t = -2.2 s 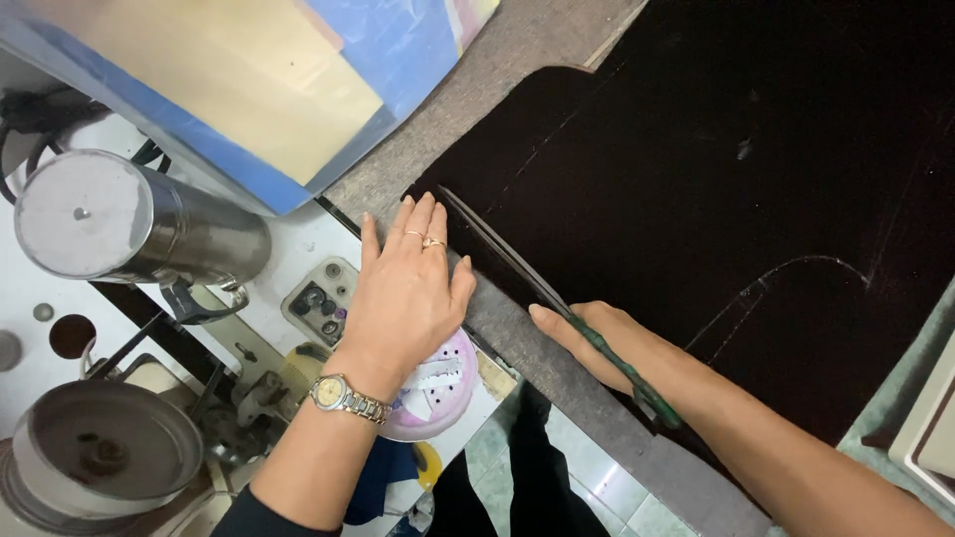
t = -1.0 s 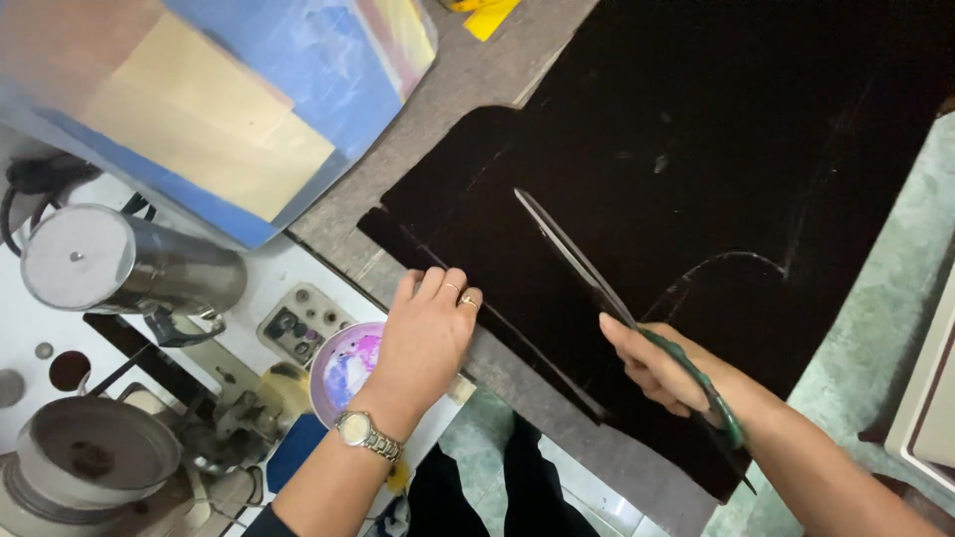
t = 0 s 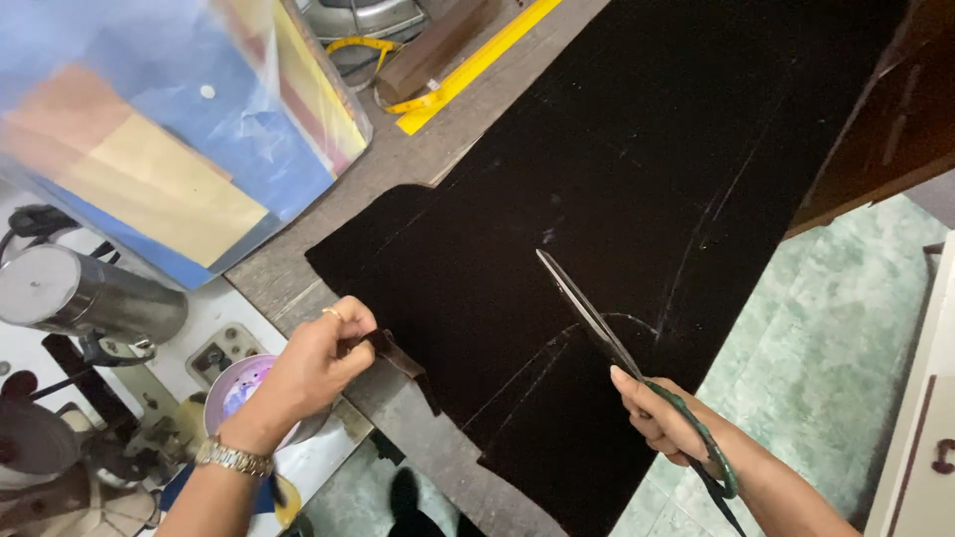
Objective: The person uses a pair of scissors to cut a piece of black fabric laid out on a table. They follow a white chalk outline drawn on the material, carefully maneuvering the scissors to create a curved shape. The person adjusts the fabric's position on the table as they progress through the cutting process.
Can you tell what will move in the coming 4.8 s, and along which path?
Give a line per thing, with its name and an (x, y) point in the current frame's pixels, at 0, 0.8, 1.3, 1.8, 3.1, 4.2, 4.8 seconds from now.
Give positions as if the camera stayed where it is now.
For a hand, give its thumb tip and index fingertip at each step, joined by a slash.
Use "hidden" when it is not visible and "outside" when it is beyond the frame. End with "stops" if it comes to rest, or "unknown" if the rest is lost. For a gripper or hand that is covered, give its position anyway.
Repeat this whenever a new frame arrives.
green-handled tailor's scissors: (627, 365) (714, 375) (683, 324) (633, 317) (600, 444) (544, 509) (534, 498)
narrow black fabric strip: (391, 349) (484, 286) (459, 126) (419, 133) (426, 125) stops
left hand: (361, 349)/(362, 347) (462, 215)/(449, 229) (453, 86)/(469, 132) (472, 72)/(460, 91) (490, 375)/(508, 344) (474, 427)/(487, 433) (473, 449)/(481, 438)
right hand: (609, 369)/(653, 409) (697, 376)/(715, 423) (669, 341)/(681, 386) (619, 337)/(619, 375) (588, 422)/(565, 450) (532, 492)/(508, 525) (526, 480)/(496, 522)

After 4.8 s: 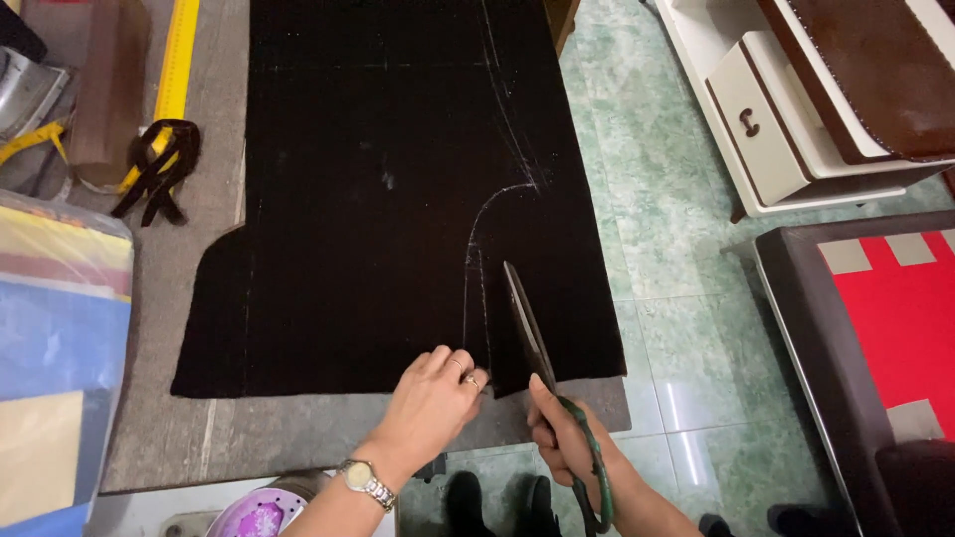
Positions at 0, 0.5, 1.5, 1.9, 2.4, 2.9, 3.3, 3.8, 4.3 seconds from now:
green-handled tailor's scissors: (548, 380) (539, 377) (531, 411) (510, 371) (503, 360) (491, 360) (491, 372) (490, 367) (490, 361)
left hand: (475, 395)/(473, 381) (458, 380)/(457, 380) (446, 374)/(454, 365) (471, 397)/(470, 386) (444, 314)/(451, 307) (444, 252)/(443, 210) stops
right hand: (531, 374)/(537, 425) (526, 371)/(526, 425) (530, 400)/(519, 458) (503, 363)/(498, 419) (495, 356)/(490, 412) (468, 346)/(474, 405) (473, 358)/(484, 410) (476, 355)/(471, 409) (478, 357)/(470, 411)

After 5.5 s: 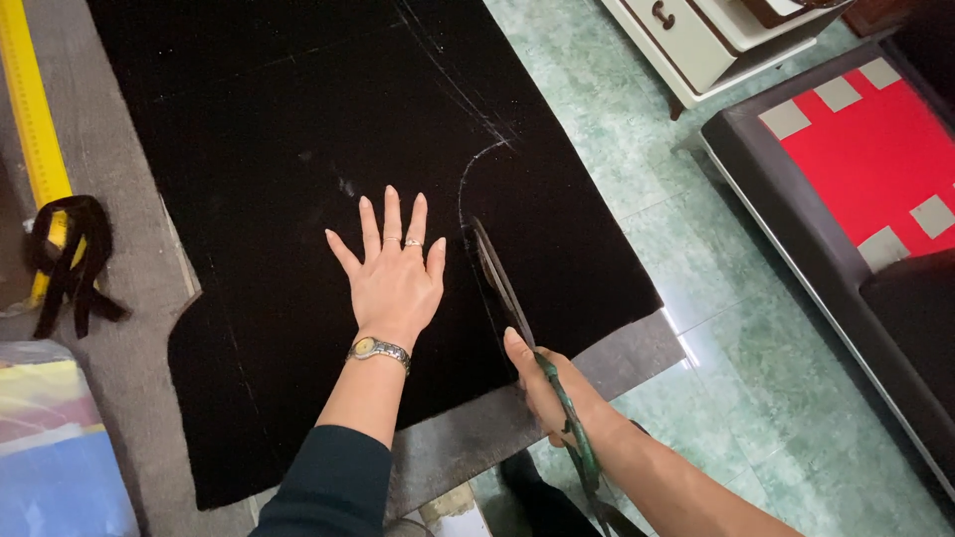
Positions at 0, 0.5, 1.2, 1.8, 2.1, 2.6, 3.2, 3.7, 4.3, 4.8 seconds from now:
green-handled tailor's scissors: (525, 331) (522, 334) (510, 320) (510, 319) (561, 329) (690, 219) (682, 40) (678, 47) (665, 48) (630, 88)
left hand: (440, 243)/(421, 198) (442, 242)/(420, 198) (444, 240)/(425, 195) (447, 241)/(427, 195) (448, 236)/(427, 190) (459, 236)/(428, 196) (527, 196)/(478, 172) (557, 174)/(508, 156) (564, 167)/(514, 153) (565, 163)/(511, 149)
right hand: (505, 327)/(534, 380) (502, 326)/(538, 379) (491, 307)/(508, 371) (491, 308)/(513, 369) (553, 324)/(589, 394) (680, 212)/(705, 265) (692, 24)/(715, 65) (693, 34)/(712, 59) (675, 36)/(693, 67) (652, 79)/(627, 92)

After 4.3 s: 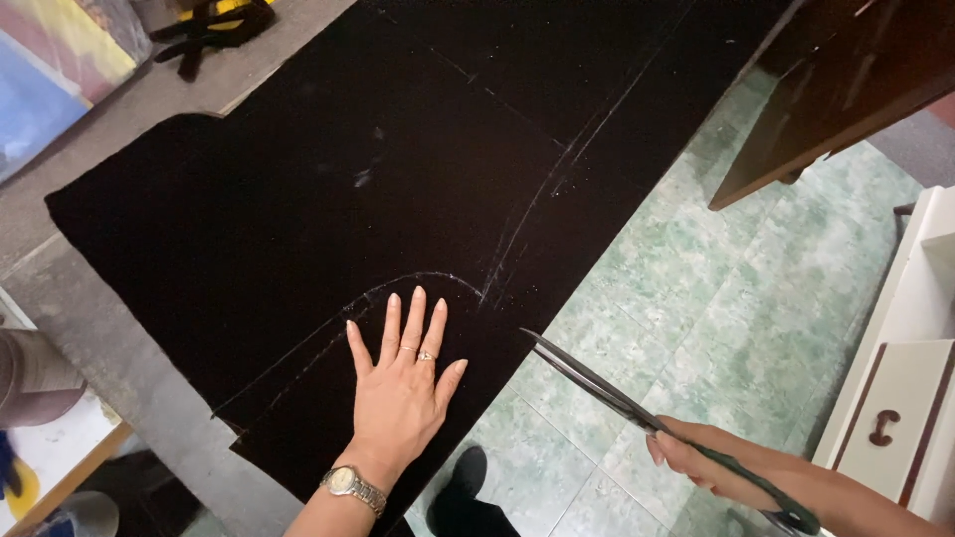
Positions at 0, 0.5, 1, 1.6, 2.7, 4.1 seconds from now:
green-handled tailor's scissors: (651, 422) (618, 403) (612, 406) (591, 396) (587, 392) hidden
right hand: (660, 428)/(654, 469) (625, 424)/(625, 404) (610, 429)/(642, 459) (579, 414)/(612, 437) (576, 410)/(617, 435) unknown

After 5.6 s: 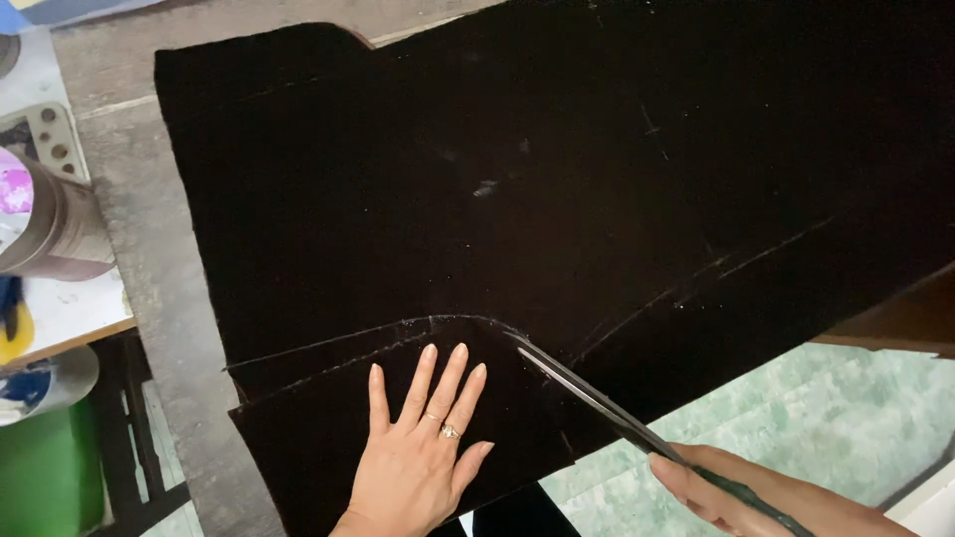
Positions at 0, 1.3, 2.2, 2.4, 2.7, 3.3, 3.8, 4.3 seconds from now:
green-handled tailor's scissors: (649, 440) (653, 384) (641, 359) (640, 355) (634, 349) (664, 353) (680, 349) (686, 365)
curved black fabric offcut: (340, 440) (340, 440) (340, 440) (340, 440) (340, 440) (340, 440) (340, 440) (414, 455)
left hand: (495, 447)/(484, 368) (493, 450)/(482, 369) (495, 448)/(482, 366) (496, 449)/(483, 367) (496, 447)/(482, 367) (496, 446)/(482, 369) (278, 423)/(244, 411) (296, 411)/(272, 415)
right hand: outside/(642, 430) (659, 405)/(646, 404) (637, 380)/(677, 389) (640, 377)/(677, 386) (630, 372)/(667, 385) (662, 379)/(699, 390) (689, 382)/(720, 393) (678, 395)/(710, 404)

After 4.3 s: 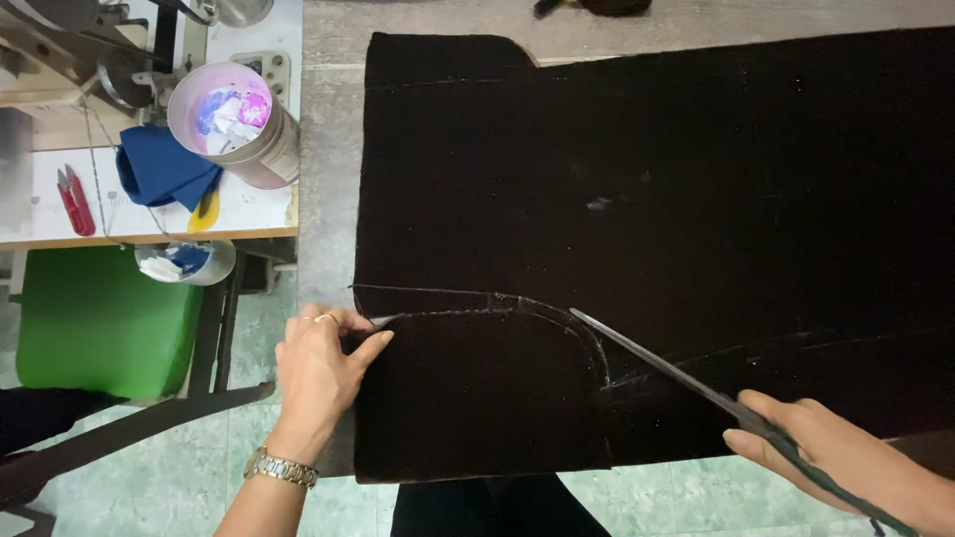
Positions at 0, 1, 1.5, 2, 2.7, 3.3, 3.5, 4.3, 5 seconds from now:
green-handled tailor's scissors: (740, 412) (743, 405) (731, 404) (723, 401) (541, 181) (555, 183) (583, 188) (835, 286) (873, 296)
curved black fabric offcut: (477, 397) (482, 402) (487, 369) outside outside stops
left hand: (388, 335)/(368, 333) (422, 462)/(398, 434) (454, 375)/(426, 365) outside (502, 222)/(504, 167) (504, 224)/(505, 169) (506, 223)/(507, 168) (630, 316)/(646, 251) (604, 334)/(593, 267)
right hand: (725, 437)/(755, 456) (729, 431)/(759, 450) (724, 426)/(743, 394) (747, 441)/(747, 418) (505, 202)/(559, 213) (523, 205)/(573, 211) (551, 205)/(600, 216) (792, 280)/(822, 318) (832, 302)/(861, 331)

